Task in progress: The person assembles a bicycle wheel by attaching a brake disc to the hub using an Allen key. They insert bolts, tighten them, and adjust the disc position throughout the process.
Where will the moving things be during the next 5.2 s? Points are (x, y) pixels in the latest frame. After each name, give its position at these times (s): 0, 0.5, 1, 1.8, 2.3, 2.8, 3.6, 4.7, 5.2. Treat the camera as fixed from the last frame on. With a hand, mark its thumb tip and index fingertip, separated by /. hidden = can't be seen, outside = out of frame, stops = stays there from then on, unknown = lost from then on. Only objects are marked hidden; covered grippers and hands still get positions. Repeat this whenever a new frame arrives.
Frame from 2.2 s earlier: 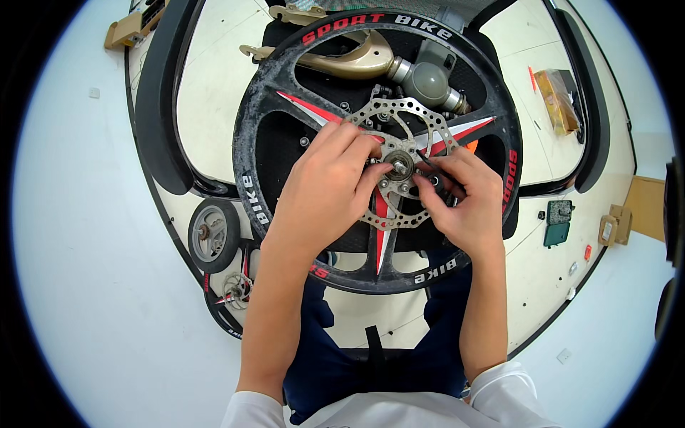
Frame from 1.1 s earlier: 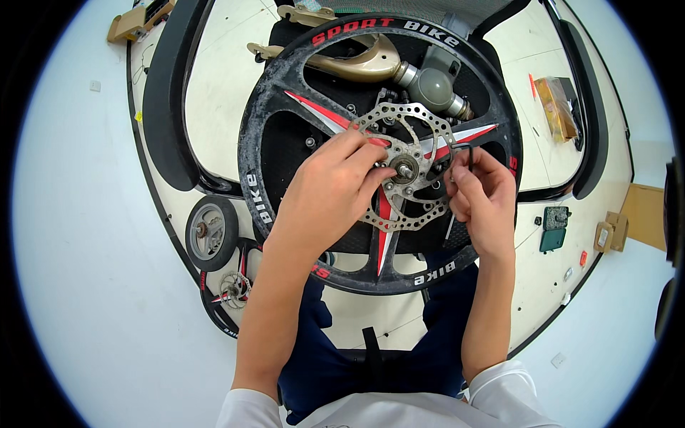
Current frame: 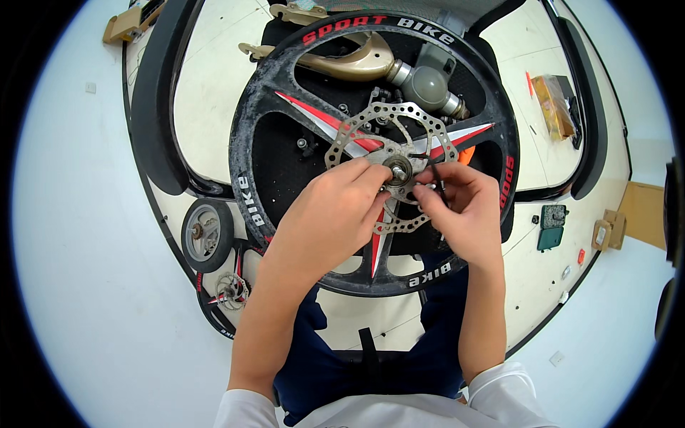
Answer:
perforated steel brake disc: (393, 168) (390, 168) (386, 166) (385, 163) (385, 161) (433, 77) stops
black Allen key: (439, 182) (440, 166) (433, 159) (422, 155) (426, 153) hidden hidden hidden hidden
left hand: (382, 199)/(381, 182) (385, 194)/(370, 186) (383, 192)/(371, 191) (382, 187)/(367, 178) (371, 180)/(359, 173) (470, 201)/(478, 179) (311, 151)/(330, 157) (339, 146)/(346, 147) (396, 183)/(388, 146)
right hand: (416, 184)/(421, 173) (422, 180)/(422, 173) (416, 171)/(416, 165) (408, 169)/(408, 165) (413, 166)/(412, 159) (462, 153)/(445, 151) (468, 153)/(471, 170) (460, 153)/(452, 167) (460, 180)/(462, 176)

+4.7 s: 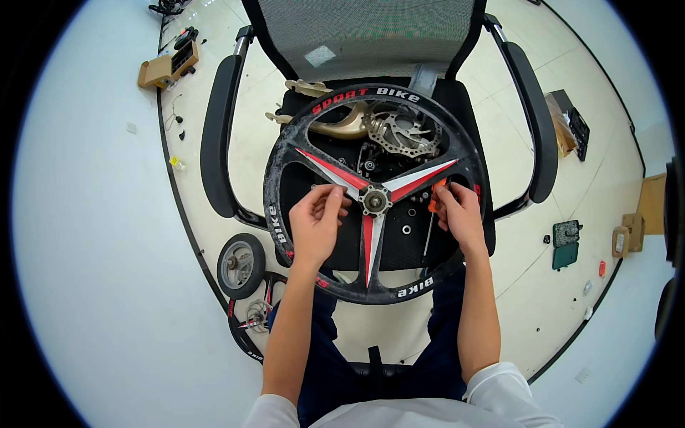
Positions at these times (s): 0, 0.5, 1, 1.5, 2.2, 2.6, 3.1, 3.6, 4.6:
left hand: (338, 190)/(344, 190) (384, 214)/(373, 187) (388, 216)/(373, 186) (385, 217)/(369, 185) (375, 218)/(363, 185) (264, 194)/(286, 184) (286, 193)/(300, 190) (289, 194)/(299, 194) (333, 190)/(340, 189)
right hand: (437, 186)/(434, 199) (443, 209)/(447, 205) (447, 212)/(447, 198) (448, 201)/(442, 193) (464, 191)/(461, 186) (444, 223)/(432, 220) (337, 216)/(325, 200) (339, 224)/(332, 208) (418, 159)/(415, 142)

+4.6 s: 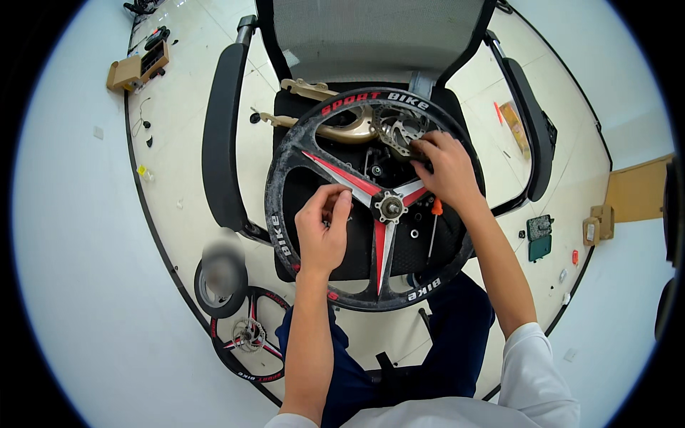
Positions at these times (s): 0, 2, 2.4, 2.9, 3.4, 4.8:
perforated steel brake disc: (408, 131) (391, 205) stops
left hand: (345, 193)/(349, 192) (350, 192)/(345, 200) (353, 183)/(346, 192) (355, 181)/(346, 190) (354, 179)/(347, 189) (350, 183)/(344, 189)
right hand: (419, 162)/(417, 145) (425, 200)/(421, 206) (424, 203)/(421, 211) (425, 201)/(423, 210) (424, 199)/(422, 207) (422, 195)/(419, 200)

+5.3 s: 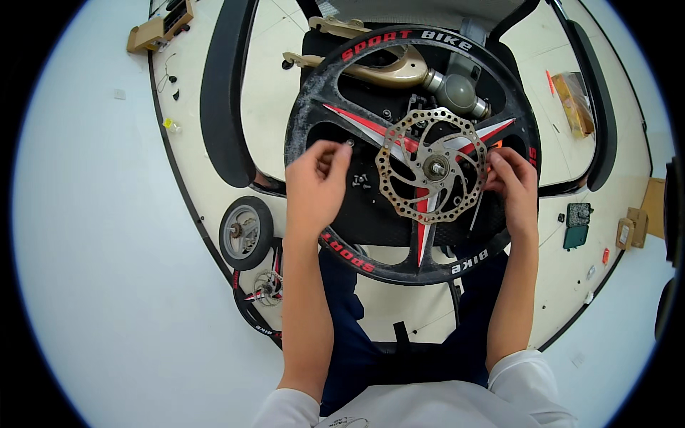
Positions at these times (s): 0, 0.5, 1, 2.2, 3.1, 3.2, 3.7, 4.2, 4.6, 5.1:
black Allen key: hidden hidden hidden (507, 154) (450, 161) (449, 162) (456, 166) (452, 172) (441, 177) (458, 170)
small rotor bolt: hidden hidden (342, 168) (415, 164) stops
left hand: (348, 148)/(346, 155) (352, 182)/(351, 174) (343, 172)/(342, 161) (407, 172)/(406, 150) (410, 176)/(412, 151) (411, 176)/(411, 154) (409, 177)/(409, 162) (408, 177)/(409, 163) (410, 176)/(411, 161) (413, 173)/(412, 159)
right hand: (493, 154)/(485, 158) (493, 168)/(494, 165) (495, 169)/(496, 164) (510, 154)/(510, 149) (453, 168)/(460, 149) (452, 171)/(458, 152) (451, 173)/(449, 157) (441, 176)/(443, 165) (429, 179)/(440, 168) (445, 168)/(457, 159)

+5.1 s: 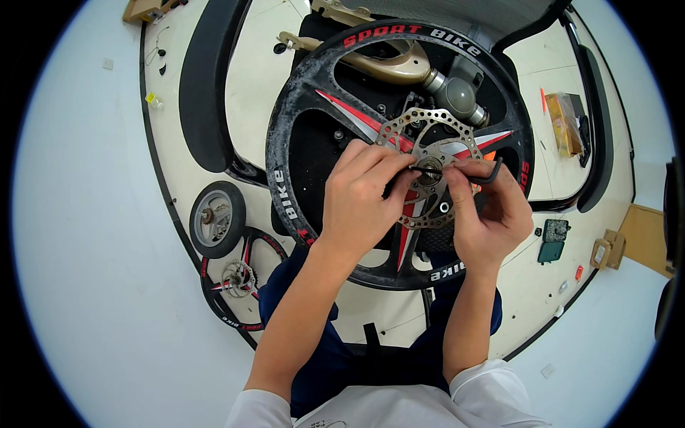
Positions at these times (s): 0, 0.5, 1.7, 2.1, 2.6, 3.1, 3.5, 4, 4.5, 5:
black Allen key: (458, 175) (455, 172) (450, 182) (455, 187) (450, 189) (444, 188) (449, 183) (442, 191) stops
right hand: (445, 171)/(459, 164) (446, 169)/(459, 162) (431, 179)/(441, 167) (435, 183)/(439, 167) (421, 181)/(438, 168) (419, 182)/(436, 169) (428, 186)/(429, 166) (424, 185)/(432, 165) (429, 184)/(437, 169) (431, 187)/(441, 175)

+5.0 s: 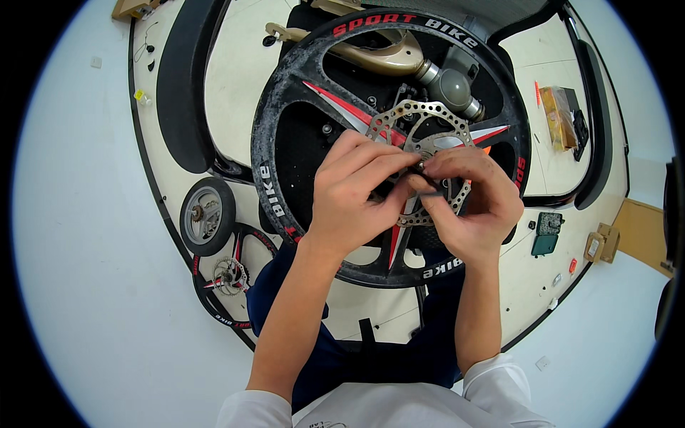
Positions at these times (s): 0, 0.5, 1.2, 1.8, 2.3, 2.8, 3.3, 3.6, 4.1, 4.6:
black Allen key: (433, 184) (439, 178) (442, 170) (439, 173) (427, 170) (480, 146) (480, 147) (481, 154) (463, 171) (459, 172)
left hand: (393, 180)/(411, 158) (400, 179)/(417, 158) (403, 173)/(412, 160) (402, 178)/(419, 161) (389, 156)/(398, 136) (329, 165)/(326, 152) (329, 150)/(327, 145) (387, 177)/(387, 166) (395, 181)/(405, 172) (397, 182)/(403, 172)
right hand: (424, 184)/(435, 172) (426, 179)/(442, 166) (431, 179)/(433, 154) (457, 181)/(448, 148) (461, 183)/(469, 158) (540, 146)/(529, 139) (528, 146)/(521, 141) (527, 153)/(521, 146) (500, 165)/(501, 157) (491, 167)/(493, 158)

